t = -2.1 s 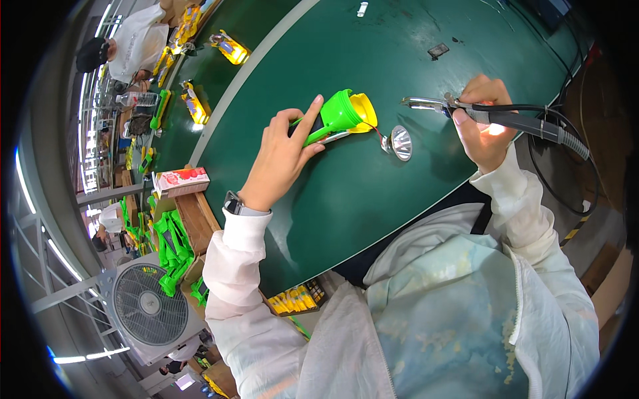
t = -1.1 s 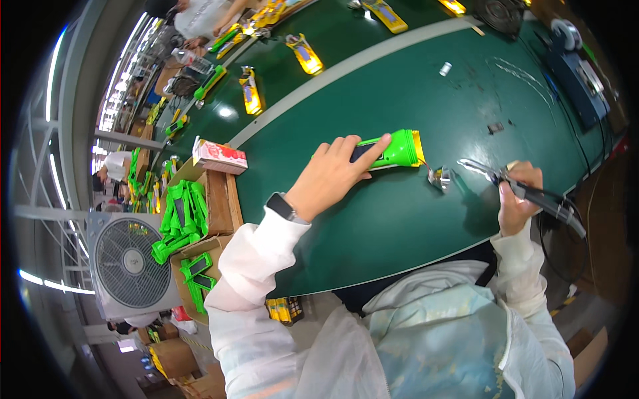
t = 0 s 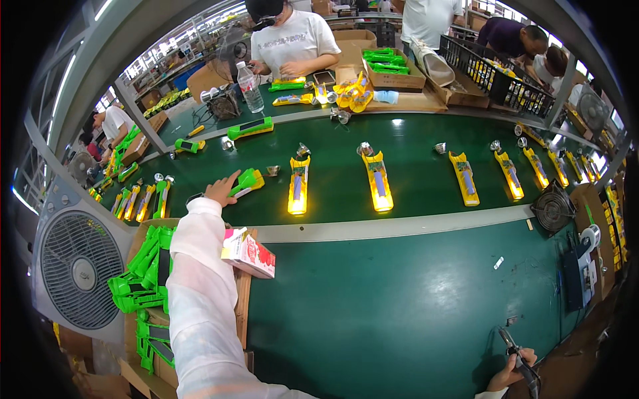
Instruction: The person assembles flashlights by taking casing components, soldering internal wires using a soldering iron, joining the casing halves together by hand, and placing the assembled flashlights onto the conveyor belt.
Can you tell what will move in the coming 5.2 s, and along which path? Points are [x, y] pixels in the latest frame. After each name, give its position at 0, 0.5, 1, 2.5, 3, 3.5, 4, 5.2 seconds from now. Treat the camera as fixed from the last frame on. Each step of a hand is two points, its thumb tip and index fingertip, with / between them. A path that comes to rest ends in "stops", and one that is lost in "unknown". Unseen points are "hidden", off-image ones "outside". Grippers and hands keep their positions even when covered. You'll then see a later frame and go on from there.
assembled green and yellow flashlight: [243, 185] [230, 193] [225, 190] [219, 191] stops
yellow casing half with battery and reflector: [299, 186] [299, 186] [299, 186] hidden [289, 172] [324, 294] [399, 394] [408, 346]
green casing half with black panel: [158, 333] [158, 333] [158, 333] [158, 333] [158, 333] [158, 333] [158, 333] [159, 354]
left hand: [235, 202]/[237, 168] [223, 193]/[234, 185] [261, 195]/[254, 176] [300, 175]/[283, 160] [301, 189]/[280, 163] [336, 314]/[297, 292] outside/[423, 386] [172, 365]/[172, 360]
right hand: [516, 355]/[521, 353] [511, 354]/[518, 355] [516, 355]/[522, 354] [518, 354]/[525, 352] [511, 361]/[519, 356] [505, 363]/[516, 355] [508, 361]/[517, 354] [504, 365]/[513, 359]

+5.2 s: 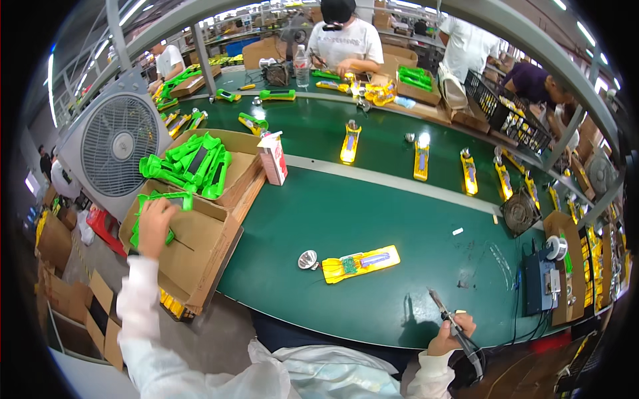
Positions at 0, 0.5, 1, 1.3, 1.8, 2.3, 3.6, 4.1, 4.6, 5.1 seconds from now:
green casing half with black panel: [167, 201] [331, 301] [355, 314] [356, 313] [358, 313] [357, 313] [350, 316] [355, 313] [352, 306] [356, 303]
left hand: [171, 215]/[174, 211] [336, 330]/[356, 313] [358, 330]/[369, 315] [355, 330]/[378, 312] [357, 329]/[370, 315] [355, 328]/[371, 312] [320, 323]/[328, 308] [337, 323]/[350, 306] [359, 318]/[374, 305] [299, 277]/[298, 273]
right hand: [446, 321]/[456, 320] [447, 318]/[461, 318] [449, 315]/[464, 314] [448, 315]/[464, 313] [447, 314]/[464, 312] [452, 314]/[466, 311] stops

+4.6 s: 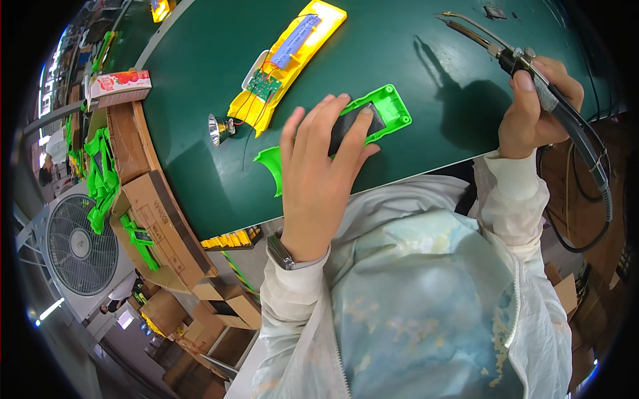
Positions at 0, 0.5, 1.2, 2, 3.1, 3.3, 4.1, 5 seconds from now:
soldering iron: [543, 90] [541, 91] [535, 104] hidden hidden [567, 24] [486, 142] [474, 128]
left hand: [359, 148]/[364, 116] [234, 165]/[229, 160] [280, 80]/[273, 81] [303, 99]/[303, 96] [323, 130]/[324, 122] [327, 127]/[324, 123] [343, 122]/[337, 117] [342, 118]/[337, 116]
right hand: [516, 71]/[542, 64] [518, 71]/[541, 64] [499, 76]/[524, 70] unknown

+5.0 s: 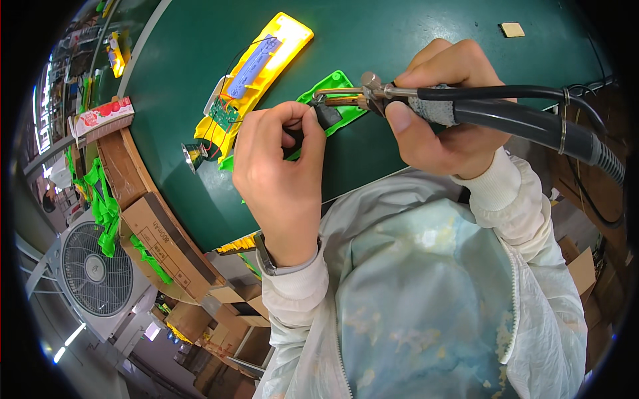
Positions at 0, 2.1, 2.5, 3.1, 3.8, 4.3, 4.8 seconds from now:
soldering iron: [454, 108] [456, 126] [457, 127] [464, 131] [473, 122] [480, 115] [501, 97]
yellow casing half with battery and reflector: [249, 82] [249, 82] [249, 82] [249, 82] [249, 82] [221, 112] [265, 117]
green casing half with black panel: [300, 122] [300, 122] [300, 122] [300, 122] [300, 122] [266, 99] [311, 78]
right hand: [393, 104]/[418, 75] [392, 120]/[408, 88] [394, 118]/[411, 86] [401, 122]/[425, 88] [412, 118]/[440, 88] [430, 106]/[458, 78] [459, 84]/[487, 64]

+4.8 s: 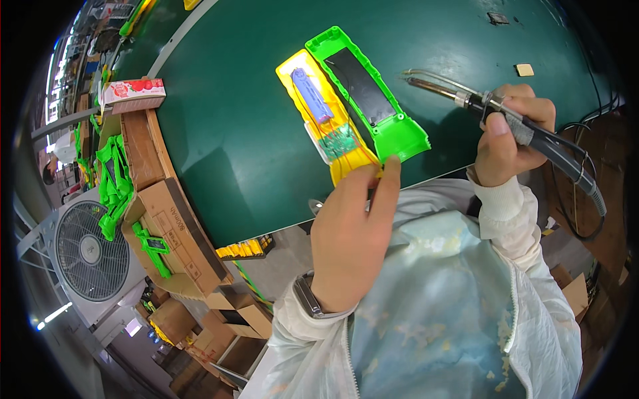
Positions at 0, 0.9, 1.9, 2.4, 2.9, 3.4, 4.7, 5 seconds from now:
soldering iron: [517, 126] [552, 146] [532, 136] [518, 137] [515, 137] [514, 133] hidden [510, 140]
yellow casing half with battery and reflector: [323, 118] [366, 136] stops
green casing half with black panel: [364, 92] [409, 102] stops
left hand: [378, 194]/[385, 160] [387, 141]/[401, 132] [361, 84]/[376, 76] [385, 94]/[383, 88] [400, 98]/[392, 91] [397, 97]/[390, 90] [384, 89]/[380, 83] [386, 90]/[382, 84]
right hand: [489, 114]/[509, 100] [534, 134]/[548, 126] [507, 128]/[525, 110] [492, 141]/[512, 114] [488, 144]/[506, 116] [485, 141]/[503, 113] unknown

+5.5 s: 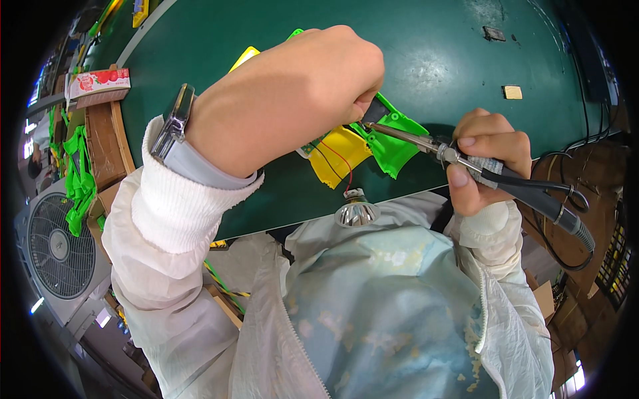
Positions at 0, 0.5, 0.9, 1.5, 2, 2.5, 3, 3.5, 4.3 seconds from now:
soldering iron: [483, 171] [482, 171] [494, 179] [486, 172] [483, 173] [483, 173] [483, 172] [497, 182] [555, 154]
left hand: [353, 101]/[350, 93] [352, 101]/[346, 95] [350, 100]/[345, 95] [350, 102]/[345, 94] [363, 111]/[354, 104] [364, 113]/[353, 104] [366, 115]/[359, 105] [366, 113]/[358, 104] [363, 92]/[365, 83]
right hand: [442, 166]/[471, 143] [443, 167]/[470, 143] [455, 181]/[487, 155] [447, 172]/[475, 145] [444, 173]/[473, 145] [443, 173]/[471, 145] [441, 174]/[470, 144] [459, 184]/[492, 155] [548, 148]/[557, 138]

